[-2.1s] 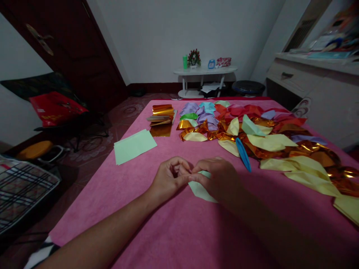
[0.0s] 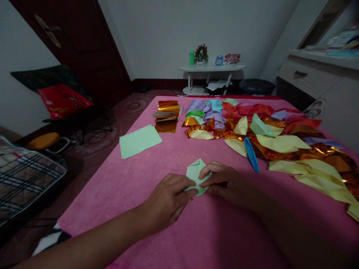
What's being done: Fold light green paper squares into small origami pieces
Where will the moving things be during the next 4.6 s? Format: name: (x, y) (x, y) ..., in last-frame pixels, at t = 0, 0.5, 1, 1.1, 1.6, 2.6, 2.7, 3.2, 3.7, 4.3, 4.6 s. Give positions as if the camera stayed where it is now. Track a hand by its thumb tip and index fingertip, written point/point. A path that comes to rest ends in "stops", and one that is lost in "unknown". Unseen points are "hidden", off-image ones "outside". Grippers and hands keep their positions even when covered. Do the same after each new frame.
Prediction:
light green folded origami paper: (197, 176) (197, 176) (196, 176) (196, 176) (196, 175) (196, 176) (196, 177) (196, 175) (202, 170) (200, 173) (200, 175)
left hand: (190, 199)/(200, 192) (192, 202)/(200, 199) (192, 205)/(200, 202) (192, 205)/(200, 203) (194, 203)/(204, 201) (179, 169)/(193, 162) (182, 167)/(196, 163) (185, 169)/(196, 167) (190, 173)/(196, 171) (190, 180)/(194, 180) (190, 181)/(194, 180)
right hand: (205, 189)/(200, 189) (207, 184)/(209, 189) (209, 184)/(209, 186) (209, 184)/(209, 186) (209, 184)/(210, 186) (203, 187)/(197, 191) (202, 188)/(195, 193) (208, 182)/(204, 187) (215, 173)/(209, 177) (218, 179)/(208, 179) (220, 185)/(208, 180)

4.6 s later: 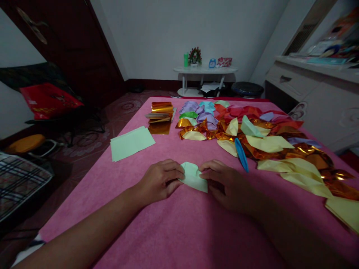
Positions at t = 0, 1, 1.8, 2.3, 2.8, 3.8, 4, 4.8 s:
left hand: (183, 182)/(186, 181) (189, 186)/(193, 181) (193, 184)/(194, 188) (197, 184)/(199, 186) (196, 184)/(198, 185) (194, 185)/(194, 183) (192, 184)/(195, 181) (173, 174)/(187, 171)
right hand: (212, 185)/(200, 181) (211, 186)/(198, 178) (213, 187)/(199, 178) (209, 187)/(199, 180) (207, 184)/(199, 180) (207, 182)/(196, 181) (204, 184)/(196, 185) (202, 180)/(197, 181)

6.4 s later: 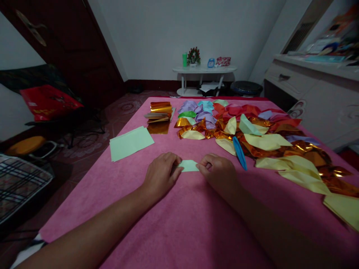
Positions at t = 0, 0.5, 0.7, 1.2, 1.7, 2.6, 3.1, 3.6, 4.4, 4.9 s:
light green folded origami paper: (188, 166) (186, 165) (189, 167) (189, 181) (191, 173) (187, 162) (190, 160) (189, 157) (187, 159) (186, 159)
left hand: (182, 168)/(180, 166) (186, 168)/(183, 168) (187, 170)/(186, 171) (192, 174)/(192, 180) (190, 174)/(184, 176) (180, 158)/(177, 166) (178, 157)/(172, 172) (183, 162)/(177, 174) (186, 167)/(177, 176) (185, 167)/(176, 176)
right hand: (200, 164)/(204, 169) (198, 166)/(201, 170) (195, 168)/(197, 166) (194, 172)/(195, 180) (198, 168)/(198, 175) (198, 168)/(211, 182) (204, 166)/(217, 181) (203, 164)/(213, 180) (198, 168)/(208, 180) (196, 170)/(209, 181)

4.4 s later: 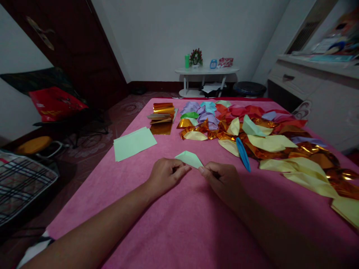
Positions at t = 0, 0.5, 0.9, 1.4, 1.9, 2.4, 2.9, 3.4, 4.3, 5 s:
left hand: (189, 167)/(180, 177) (188, 167)/(179, 177) (189, 167)/(178, 178) (189, 167)/(179, 178) (189, 167)/(179, 177) (188, 167)/(188, 158) (187, 168)/(189, 169) stops

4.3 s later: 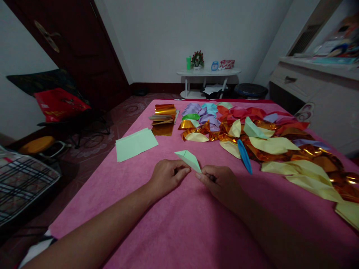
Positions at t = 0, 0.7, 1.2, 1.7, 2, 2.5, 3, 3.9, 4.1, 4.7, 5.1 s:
light green folded origami paper: (190, 160) (190, 160) (189, 160) (189, 160) (190, 161) (191, 158) (193, 166) (194, 171) (195, 171) (189, 174) (195, 171)
left hand: (188, 170)/(191, 171) (188, 170)/(191, 171) (188, 170)/(191, 171) (188, 170)/(192, 171) (188, 170)/(191, 171) (191, 168)/(191, 169) (188, 166)/(183, 173) (189, 166)/(181, 179) (191, 169)/(187, 173) (185, 157)/(182, 170) (194, 171)/(194, 159)
right hand: (198, 174)/(212, 184) (198, 175)/(211, 184) (198, 176)/(211, 185) (198, 175)/(211, 185) (198, 176)/(211, 185) (201, 173)/(215, 184) (200, 172)/(211, 183) (201, 169)/(208, 181) (202, 169)/(211, 183) (195, 178)/(199, 188) (201, 168)/(205, 182)

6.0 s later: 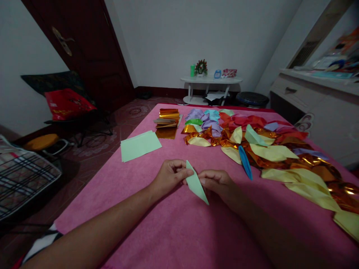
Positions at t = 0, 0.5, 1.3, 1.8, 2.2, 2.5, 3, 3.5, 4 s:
light green folded origami paper: (196, 183) (195, 180) (196, 181) (195, 182) (193, 180) (194, 182) (198, 175) (197, 171) (196, 169)
left hand: (195, 172)/(193, 176) (193, 166)/(191, 174) (193, 167)/(193, 175) (193, 167)/(191, 177) (192, 166)/(191, 175) (193, 170)/(193, 176) (198, 173)/(195, 173) (188, 170)/(193, 170) (189, 167)/(186, 171)
right hand: (198, 180)/(197, 187) (198, 181)/(196, 187) (201, 178)/(191, 185) (199, 183)/(190, 187) (199, 185)/(191, 188) (198, 183)/(197, 188) (207, 174)/(204, 176) (205, 169)/(206, 171) (205, 167)/(208, 172)

